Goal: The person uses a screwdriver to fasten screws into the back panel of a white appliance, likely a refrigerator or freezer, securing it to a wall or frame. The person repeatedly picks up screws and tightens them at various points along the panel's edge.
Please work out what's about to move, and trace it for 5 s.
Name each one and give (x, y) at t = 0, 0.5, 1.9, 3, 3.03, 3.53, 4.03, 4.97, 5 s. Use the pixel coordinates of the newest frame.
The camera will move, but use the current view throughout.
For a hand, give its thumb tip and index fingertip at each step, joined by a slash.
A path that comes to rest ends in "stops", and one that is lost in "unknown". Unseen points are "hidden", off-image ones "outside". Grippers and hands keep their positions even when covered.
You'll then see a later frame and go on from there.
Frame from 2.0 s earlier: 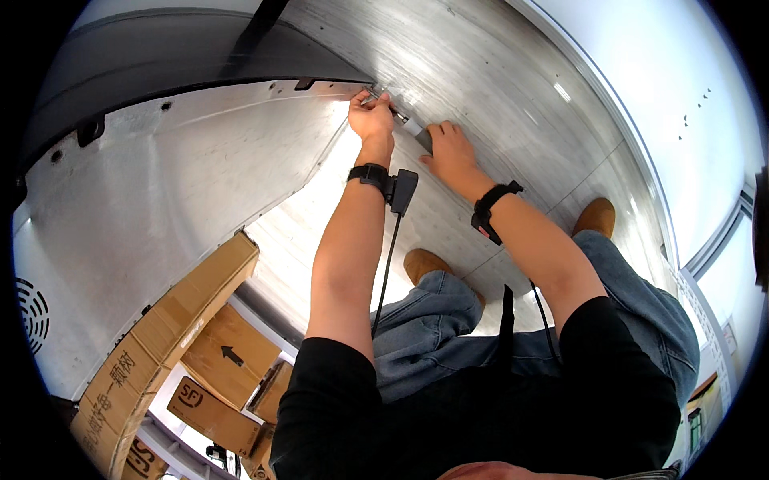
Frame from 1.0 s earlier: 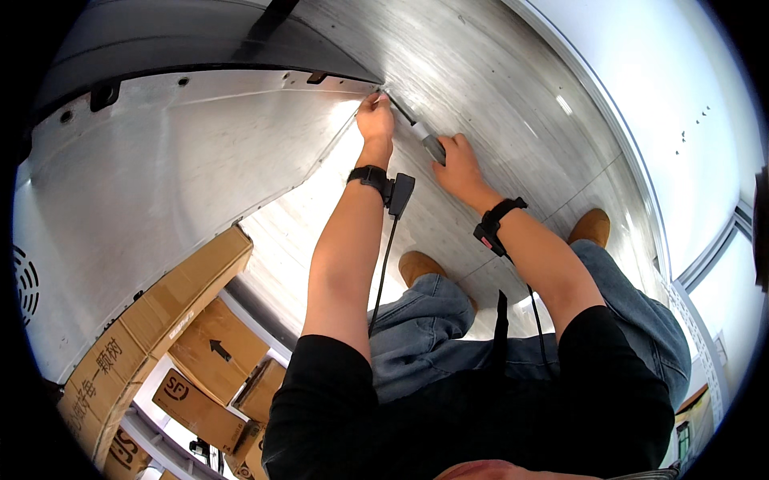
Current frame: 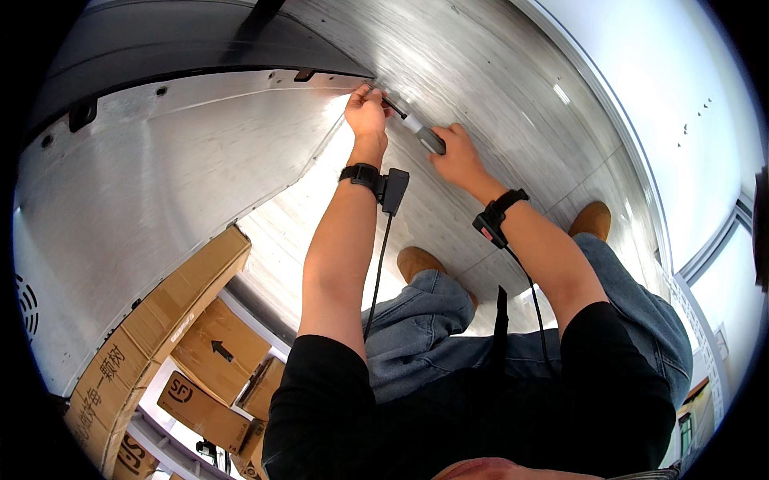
gray and white screwdriver: (412, 124) (413, 122) (418, 127) (619, 193) (619, 194) (623, 189) (545, 163) outside outside
small metal screw: hidden hidden (378, 94) (665, 153) (664, 153) (664, 156) (664, 156) hidden hidden
left hand: (376, 90)/(373, 85) (385, 87)/(372, 88) (370, 86)/(375, 86) (660, 150)/(661, 145) (658, 149)/(660, 145) (651, 135)/(650, 128) (492, 68)/(512, 67) unknown
right hand: (432, 155)/(432, 130) (431, 155)/(434, 130) (436, 157)/(438, 134) (600, 203)/(605, 200) (601, 203)/(605, 200) (604, 201)/(607, 197) (561, 219)/(537, 202) outside outside

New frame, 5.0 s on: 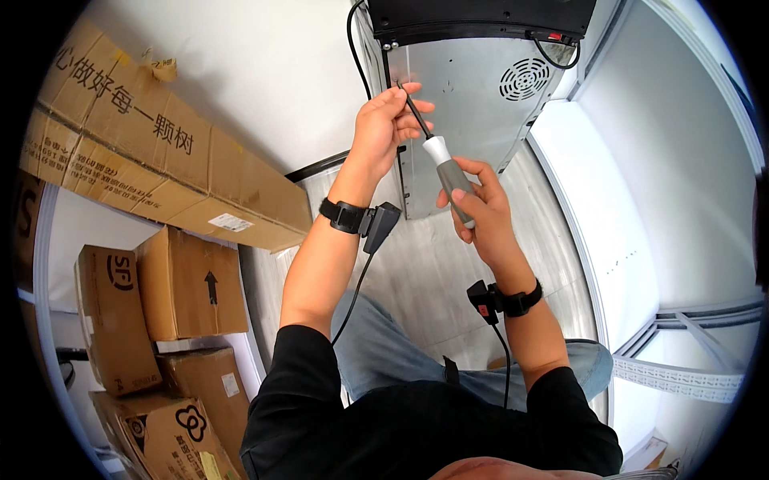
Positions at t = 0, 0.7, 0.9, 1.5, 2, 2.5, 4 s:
gray and white screwdriver: (437, 150) (442, 158) (444, 158) (435, 163) (431, 164) (427, 171) (443, 182)
small metal screw: (398, 82) (398, 82) (398, 82) (398, 82) (403, 88) (403, 88) (404, 106)
left hand: (399, 89)/(418, 88) (405, 97)/(425, 94) (406, 98)/(426, 95) (412, 100)/(420, 99) (404, 99)/(418, 96) (412, 103)/(419, 98) (405, 99)/(417, 101)
right hand: (455, 190)/(452, 164) (463, 196)/(456, 173) (466, 196)/(458, 174) (436, 212)/(451, 170) (440, 206)/(440, 177) (444, 199)/(425, 186) (453, 217)/(449, 194)

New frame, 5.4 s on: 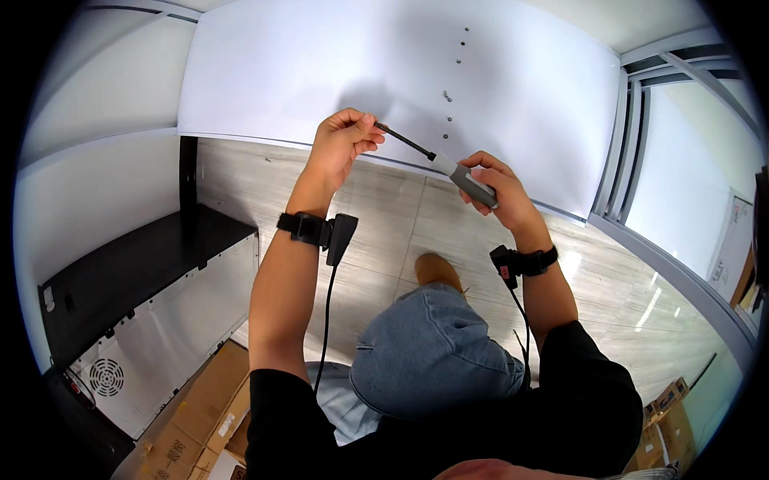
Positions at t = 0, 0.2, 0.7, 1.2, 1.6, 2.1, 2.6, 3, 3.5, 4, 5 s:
gray and white screwdriver: (443, 164) (453, 153) (489, 103) (493, 103) (379, 174) (220, 459) (205, 453) (207, 454) (206, 454) (209, 450) (215, 433)
small metal screw: (375, 122) (388, 106) (429, 24) (627, 184) stops
small metal screw: hidden hidden hidden hidden hidden hidden (162, 441) (162, 441) (162, 441) (163, 436) (161, 416)
left hand: (371, 113)/(372, 122) (380, 96)/(381, 105) (422, 31)/(421, 29) (426, 28)/(422, 21) (315, 145)/(328, 129) (183, 428)/(184, 419) (168, 423)/(163, 414) (168, 422)/(164, 415) (166, 422)/(163, 414) (170, 428)/(168, 414) (178, 425)/(171, 408)
right hand: (474, 169)/(461, 170) (482, 161)/(470, 156) (509, 122)/(501, 115) (513, 123)/(504, 116) (407, 190)/(399, 176) (244, 478)/(226, 458) (223, 468)/(215, 453) (226, 469)/(217, 455) (224, 469)/(217, 455) (228, 462)/(218, 450) (233, 449)/(229, 431)

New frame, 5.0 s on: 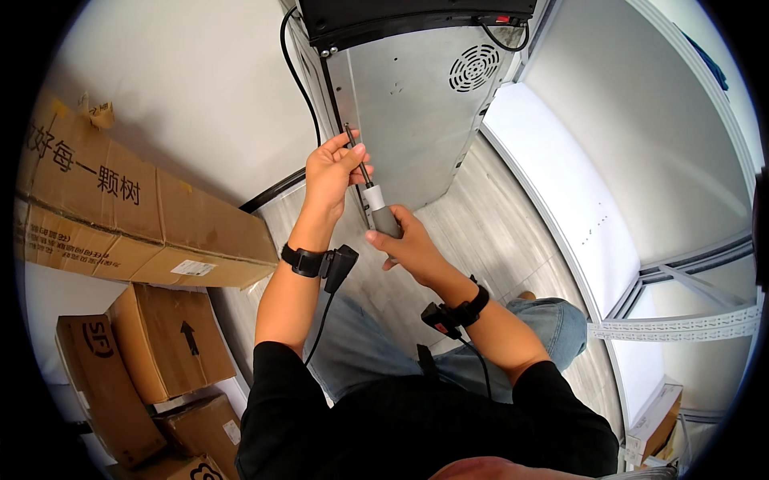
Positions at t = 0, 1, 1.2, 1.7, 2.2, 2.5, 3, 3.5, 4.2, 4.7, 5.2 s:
gray and white screwdriver: (374, 198) (375, 199) (376, 200) (374, 201) (378, 206) (421, 213) (581, 215) (583, 238) (594, 245) (591, 247) (570, 200)
small metal screw: (347, 125) (351, 126) (352, 126) (352, 126) (353, 134) (381, 149) (580, 179) (603, 203) (604, 202) (604, 199) (604, 195)
left hand: (362, 146)/(358, 136) (361, 145)/(359, 137) (368, 150)/(361, 139) (359, 149)/(363, 137) (358, 148)/(365, 140) (369, 139)/(389, 146) (548, 165)/(549, 172) (581, 200)/(576, 203) (584, 204)/(582, 203) (585, 207)/(586, 204) (547, 175)/(545, 179)
right hand: (371, 233)/(375, 217) (393, 228)/(378, 218) (378, 241)/(377, 220) (389, 233)/(379, 216) (389, 242)/(384, 221) (449, 242)/(434, 228) (597, 228)/(585, 225) (589, 250)/(584, 248) (596, 254)/(593, 253) (593, 257)/(590, 255) (578, 211)/(574, 209)

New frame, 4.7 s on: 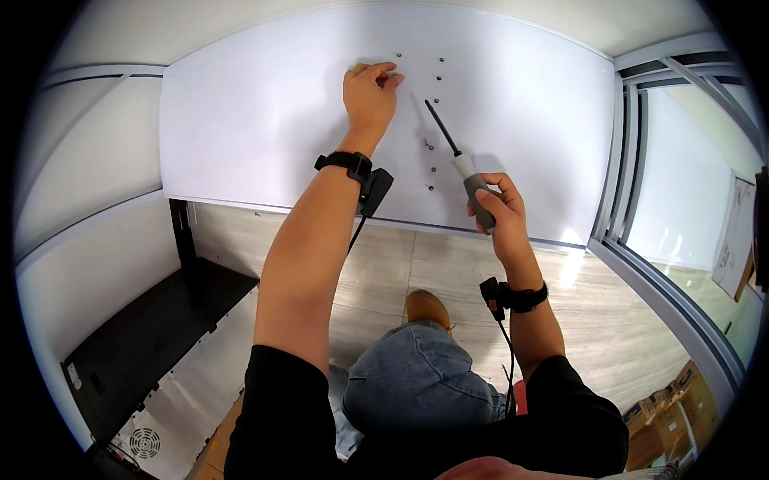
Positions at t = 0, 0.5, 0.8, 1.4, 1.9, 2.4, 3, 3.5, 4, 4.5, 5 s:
gray and white screwdriver: (465, 166) (302, 214) (232, 420) outside outside outside outside outside (261, 471) stops
small metal screw: (511, 132) (610, 210) stops
left hand: (396, 76)/(393, 66) (246, 216)/(260, 201) (199, 409)/(200, 394) (214, 466)/(210, 456) (213, 461)/(210, 454) (213, 459)/(210, 452) (221, 465)/(215, 455) stops
right hand: (480, 190)/(476, 180) (329, 230)/(327, 215) (247, 434)/(241, 416) outside outside outside outside/(262, 478) outside/(270, 477) outside/(280, 470) outside/(283, 464) outside/(278, 466)

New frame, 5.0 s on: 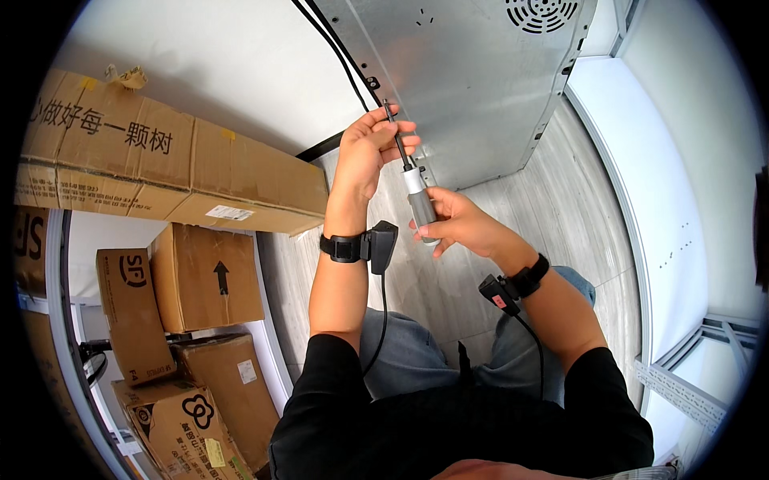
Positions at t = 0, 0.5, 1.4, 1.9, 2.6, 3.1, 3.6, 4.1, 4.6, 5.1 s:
gray and white screwdriver: (413, 181) (421, 183) (596, 182) (667, 265) (661, 272) (591, 245) (406, 204) (405, 224) (396, 213) (398, 212)
small metal screw: (386, 101) (387, 103) (532, 114) (663, 198) (668, 223) hidden hidden hidden hidden hidden
left hand: (396, 120)/(395, 108) (405, 127)/(399, 114) (528, 108)/(536, 111) (665, 192)/(663, 193) (663, 222)/(666, 216) (524, 181)/(542, 183) (376, 134)/(398, 134) (389, 143)/(411, 144) (383, 134)/(406, 138) (393, 141)/(407, 142)
right hand: (421, 230)/(412, 205) (414, 237)/(424, 211) (609, 226)/(605, 202) (666, 282)/(665, 279) (659, 285)/(659, 283) (600, 280)/(602, 263) (414, 242)/(427, 230) (407, 252)/(407, 243) (407, 242)/(400, 237) (395, 241)/(403, 231)

